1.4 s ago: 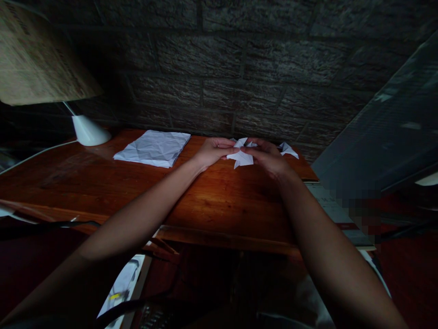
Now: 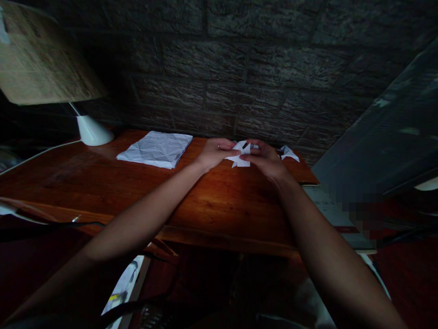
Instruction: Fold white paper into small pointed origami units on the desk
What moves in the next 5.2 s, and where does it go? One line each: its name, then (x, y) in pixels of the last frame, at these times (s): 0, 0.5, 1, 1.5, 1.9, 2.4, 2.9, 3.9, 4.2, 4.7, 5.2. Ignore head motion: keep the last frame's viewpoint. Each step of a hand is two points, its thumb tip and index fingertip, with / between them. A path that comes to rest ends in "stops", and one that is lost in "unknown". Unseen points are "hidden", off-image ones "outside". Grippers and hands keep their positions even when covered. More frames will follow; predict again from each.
white pointed origami unit: (240, 154) (241, 154) (239, 148) (241, 152) (244, 149) (244, 150) (245, 144) (242, 147) (241, 147) stops
left hand: (244, 152)/(240, 148) (242, 151)/(238, 147) (241, 144)/(233, 144) (245, 151)/(233, 151) (244, 147)/(241, 148) (245, 150)/(239, 150) (246, 147)/(239, 148) (242, 148)/(230, 146) (241, 145)/(232, 142) (243, 148)/(237, 148) (239, 147)/(237, 150)
right hand: (242, 155)/(244, 141) (242, 152)/(246, 143) (243, 153)/(245, 143) (243, 155)/(248, 143) (245, 152)/(249, 141) (241, 155)/(244, 142) (245, 149)/(244, 151) (244, 151)/(250, 137) (245, 152)/(249, 135) (246, 142)/(249, 142) (239, 148)/(237, 145)

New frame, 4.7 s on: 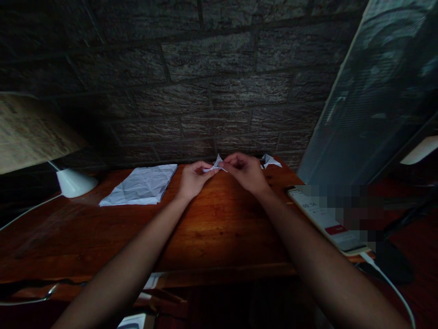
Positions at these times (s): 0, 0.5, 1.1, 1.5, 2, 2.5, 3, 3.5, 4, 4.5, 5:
white pointed origami unit: (216, 166) (215, 167) (212, 152) (211, 155) (210, 157) (211, 159) (212, 162) (211, 162) (215, 168) (220, 165) (220, 166)
left hand: (219, 169)/(215, 169) (215, 169)/(215, 172) (211, 165)/(194, 142) (213, 163)/(212, 161) (212, 163)/(208, 167) (216, 167)/(210, 171) (217, 169)/(213, 171) (217, 165)/(215, 168) (222, 171)/(221, 168) (215, 163)/(212, 154) (217, 166)/(214, 157)
right hand: (219, 164)/(223, 162) (214, 171)/(213, 167) (225, 159)/(224, 158) (225, 161)/(223, 159) (217, 164)/(221, 162) (216, 167)/(217, 171) (214, 169)/(220, 186) (214, 170)/(217, 185) (220, 168)/(224, 170) (223, 162)/(230, 166) (221, 166)/(223, 154)

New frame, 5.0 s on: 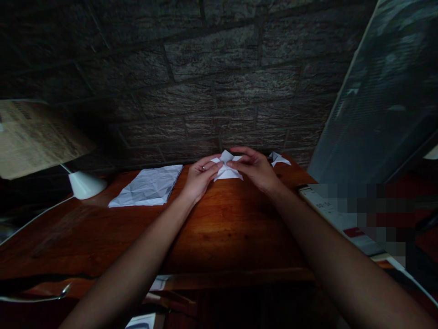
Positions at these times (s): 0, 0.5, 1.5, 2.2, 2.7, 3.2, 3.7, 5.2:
left hand: (223, 165)/(219, 156) (225, 166)/(221, 168) (227, 162)/(225, 176) (224, 162)/(226, 173) (225, 164)/(221, 180) (223, 163)/(228, 179) stops
right hand: (227, 165)/(229, 153) (227, 164)/(232, 167) (227, 163)/(236, 182) (225, 168)/(235, 180) (223, 174)/(232, 187) (227, 166)/(235, 178) (231, 157)/(233, 178) (226, 165)/(234, 180)

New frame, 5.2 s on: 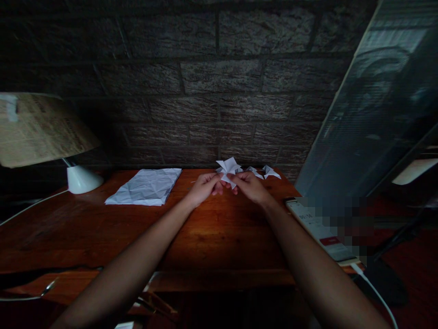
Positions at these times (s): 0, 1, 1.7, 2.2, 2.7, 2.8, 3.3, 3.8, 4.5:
left hand: (225, 173)/(225, 186) (225, 177)/(222, 177) (222, 171)/(219, 177) (224, 175)/(218, 179) (225, 176)/(220, 176) (226, 176)/(220, 177) (227, 179)/(224, 178) (224, 180)/(222, 169) (223, 182)/(222, 171)
right hand: (226, 174)/(231, 188) (227, 176)/(226, 181) (235, 171)/(225, 164) (229, 171)/(228, 159) (227, 172)/(229, 165) (226, 173)/(228, 169) (227, 176)/(229, 166) (231, 174)/(235, 168) (231, 179)/(232, 177)

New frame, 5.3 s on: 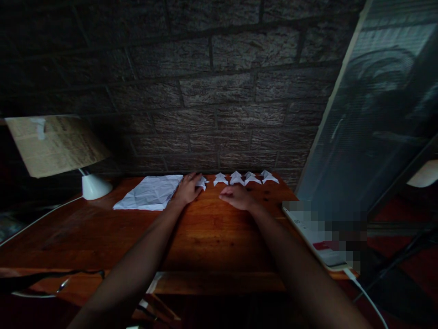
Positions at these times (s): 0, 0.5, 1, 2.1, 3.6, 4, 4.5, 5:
creased white paper sheet: (150, 192) (150, 192) (150, 192) (150, 192) (151, 191) (176, 158) (198, 180) (217, 179)
left hand: (201, 187)/(202, 175) (200, 181)/(203, 180) (201, 181)/(205, 179) (202, 181)/(204, 179) (168, 191)/(170, 190) (167, 165)/(171, 155) (178, 172)/(187, 165) (199, 172)/(201, 173)
right hand: (221, 197)/(220, 198) (221, 198)/(219, 199) (219, 199)/(218, 200) (218, 200)/(216, 201) (218, 199)/(217, 201) (219, 186)/(222, 178) (229, 174)/(228, 176) (232, 176)/(233, 173)

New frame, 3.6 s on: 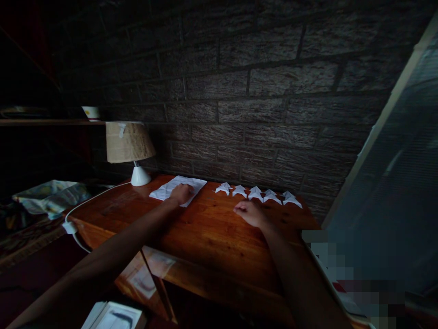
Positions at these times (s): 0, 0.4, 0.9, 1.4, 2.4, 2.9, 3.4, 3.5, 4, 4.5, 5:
creased white paper sheet: (178, 189) (205, 165) (219, 187) (237, 190) (230, 216) (232, 216) (234, 208) (233, 203) (231, 197) (235, 188) (239, 191)
left hand: (191, 192)/(193, 191) (198, 170)/(201, 161) (204, 177)/(211, 173) (221, 180)/(222, 181) (221, 184)/(220, 184) (223, 191)/(224, 188) (220, 188)/(221, 192) (218, 185)/(220, 191) (213, 181)/(216, 188) (216, 183)/(216, 188) (222, 191)/(221, 190)
right hand: (234, 209)/(233, 211) (236, 197)/(240, 190) (248, 187)/(247, 189) (251, 189)/(252, 187) (246, 192)/(246, 200) (248, 193)/(248, 200) (254, 187)/(253, 194) (255, 186)/(252, 192) (249, 189)/(248, 194) unknown

